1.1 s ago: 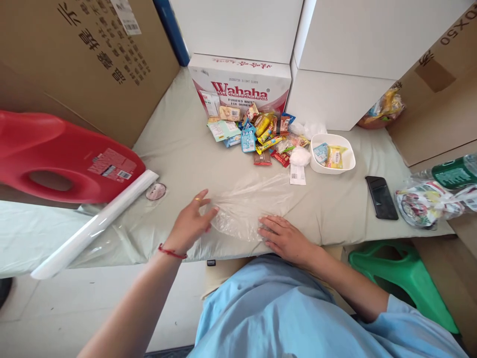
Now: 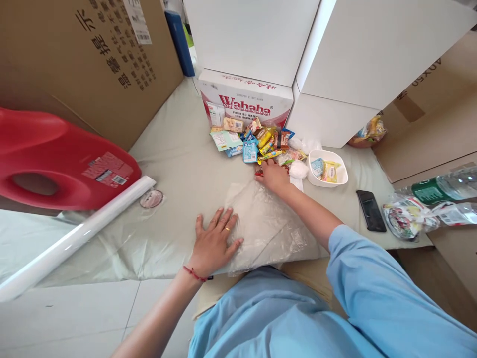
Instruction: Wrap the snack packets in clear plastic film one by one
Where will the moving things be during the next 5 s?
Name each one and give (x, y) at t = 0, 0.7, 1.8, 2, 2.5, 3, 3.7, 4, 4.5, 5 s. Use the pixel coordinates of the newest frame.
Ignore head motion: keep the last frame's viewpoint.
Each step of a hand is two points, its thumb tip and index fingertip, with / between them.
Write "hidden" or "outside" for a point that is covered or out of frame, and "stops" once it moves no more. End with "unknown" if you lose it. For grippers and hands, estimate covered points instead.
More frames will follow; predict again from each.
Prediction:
clear plastic film sheet: (270, 227) (270, 227) (270, 227) (270, 227) (270, 227) (270, 227) (263, 207) (263, 210) (266, 217) (273, 212)
red snack packet: (260, 172) (261, 217) (247, 219) (247, 219) (247, 219) (247, 219) (247, 219) (273, 220) (257, 217) hidden
light blue snack packet: (250, 150) (250, 150) (258, 213) (255, 217) (258, 216) (266, 214) (266, 214) (266, 211) (263, 216) (263, 211)
left hand: (239, 236)/(238, 216) (240, 239)/(239, 215) (237, 234)/(237, 212) (237, 234)/(236, 212) (236, 234)/(236, 212) (232, 270)/(237, 261) (206, 202)/(207, 198) (261, 222)/(269, 216) (232, 224)/(243, 222) (256, 214)/(256, 216)
right hand: (257, 175)/(262, 166) (265, 201)/(269, 207) (265, 203)/(258, 203) (253, 215)/(250, 197) (259, 227)/(253, 206) (296, 251)/(289, 239) (286, 194)/(283, 190) (258, 191)/(258, 178) (271, 228)/(253, 226) (267, 228)/(258, 229)

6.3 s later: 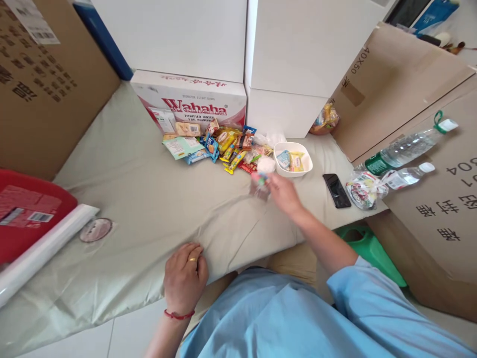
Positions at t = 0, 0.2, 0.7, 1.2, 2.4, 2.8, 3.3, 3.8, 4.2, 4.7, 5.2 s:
clear plastic film sheet: (261, 186) (295, 152) (290, 157) (284, 163) stops
red snack packet: (260, 187) (295, 154) (289, 158) (283, 163) stops
light blue snack packet: (262, 180) (297, 143) hidden hidden hidden hidden hidden hidden hidden hidden hidden
clear plastic film sheet: hidden hidden (267, 150) (265, 174) (236, 234) (232, 231) (240, 237) (244, 236) (252, 233) (240, 228) (242, 228)
left hand: (199, 256)/(205, 249) (200, 255)/(206, 248) (200, 256)/(207, 249) (213, 244)/(216, 238) (229, 230)/(228, 240) (226, 228)/(222, 234) (231, 234)/(231, 242) (235, 225)/(232, 230) (249, 226)/(246, 234) (205, 225)/(207, 229) (174, 233)/(171, 238)
right hand: (268, 181)/(261, 179) (302, 143)/(297, 144) (270, 157)/(268, 156) (269, 176)/(270, 176) (249, 226)/(242, 232) (256, 236)/(248, 240) (250, 220)/(250, 212) (248, 215)/(248, 217) (258, 210)/(258, 211) (269, 213)/(268, 208) (269, 198)/(268, 208)

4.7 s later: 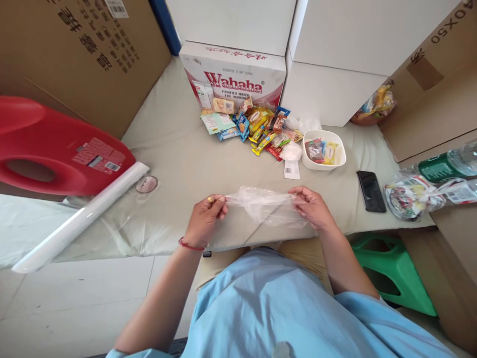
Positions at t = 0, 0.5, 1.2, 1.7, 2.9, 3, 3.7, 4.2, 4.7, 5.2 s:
clear plastic film sheet: (259, 207) (261, 207) (275, 196) (257, 201) (271, 199) (272, 195) (259, 203) (252, 202) (258, 201) (258, 201)
left hand: (229, 197)/(229, 202) (202, 198)/(199, 202) (253, 207)/(251, 208) (217, 186)/(210, 186) (269, 205)/(258, 191) (265, 198)/(259, 193) (237, 206)/(243, 205) (231, 204)/(224, 191) (223, 216)/(223, 196) (226, 219)/(223, 196)
right hand: (290, 198)/(289, 194) (293, 184)/(290, 194) (303, 204)/(299, 195) (293, 159)/(294, 157) (255, 216)/(247, 199) unknown

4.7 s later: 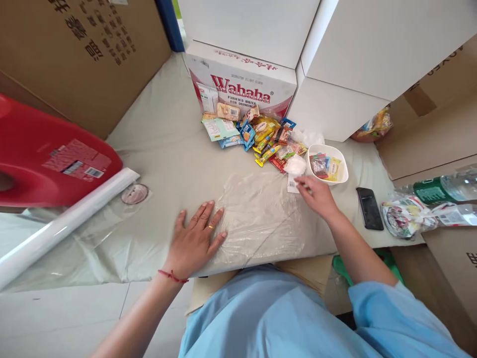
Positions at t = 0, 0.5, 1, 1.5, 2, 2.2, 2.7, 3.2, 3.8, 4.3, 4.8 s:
clear plastic film sheet: (261, 217) (261, 217) (261, 217) (248, 227) (252, 227) (254, 218) stops
brown snack packet: (284, 134) (295, 138) (264, 214) (258, 216) (259, 214) (254, 213) (251, 212) (251, 212) (251, 212) (251, 212) hidden
dark blue snack packet: (288, 124) (288, 124) (288, 124) (288, 124) (288, 124) (288, 124) (284, 129) (295, 130) (253, 207) (259, 211) (259, 211)
left hand: (223, 232)/(223, 210) (226, 235)/(223, 209) (220, 232)/(222, 211) (218, 222)/(217, 215) (219, 219)/(237, 206) (219, 218)/(228, 201) (226, 219)/(232, 202) (227, 219)/(231, 202) (227, 218)/(231, 201) (219, 238)/(228, 223) (218, 242)/(220, 240)
right hand: (298, 185)/(292, 180) (296, 143)/(292, 140) (273, 209)/(267, 213) (264, 222)/(252, 209) (260, 220)/(252, 209) (257, 219)/(247, 211) (292, 132)/(283, 127) (292, 144)/(291, 130) (259, 216)/(251, 200) (288, 232)/(282, 219) (295, 225)/(291, 227)

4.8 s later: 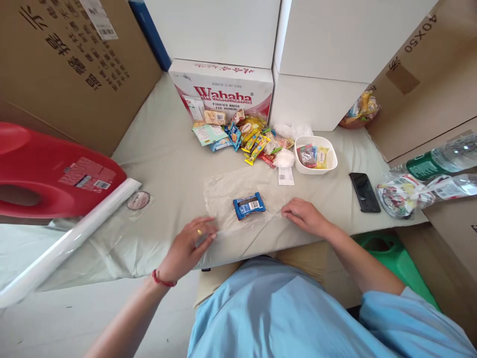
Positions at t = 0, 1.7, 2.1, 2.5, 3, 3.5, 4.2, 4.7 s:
clear plastic film sheet: (247, 211) (240, 203) (238, 201) (235, 207) (252, 202) (259, 201) (238, 196) (320, 134)
dark blue snack packet: (249, 206) (252, 203) (243, 201) (240, 205) (249, 200) (248, 198) (237, 196) (323, 131)
left hand: (213, 237)/(216, 235) (246, 211)/(256, 202) (223, 207)/(234, 204) (225, 208)/(217, 205) (249, 206)/(257, 199) (249, 210)/(256, 202) (211, 229)/(215, 224) (215, 235)/(220, 226)
right hand: (284, 214)/(282, 217) (251, 192)/(247, 191) (253, 212)/(240, 206) (248, 213)/(239, 211) (262, 214)/(251, 212) (268, 197)/(268, 198) (226, 216)/(231, 203) (330, 133)/(327, 126)

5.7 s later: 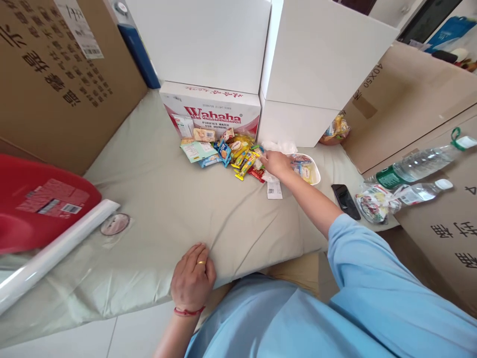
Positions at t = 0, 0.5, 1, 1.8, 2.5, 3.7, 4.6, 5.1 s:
clear plastic film sheet: (269, 152) (268, 180) (252, 230) (246, 235) (244, 229) (244, 229) (252, 224) (251, 228)
left hand: (205, 259)/(212, 247) (205, 256)/(210, 250) (253, 232)/(253, 237) unknown
right hand: (260, 159)/(266, 160) (273, 182)/(278, 185) (259, 235)/(260, 236) (256, 245)/(255, 236) (275, 214)/(268, 213) (261, 230)/(262, 230) (259, 213)/(255, 210) (266, 217)/(267, 210)

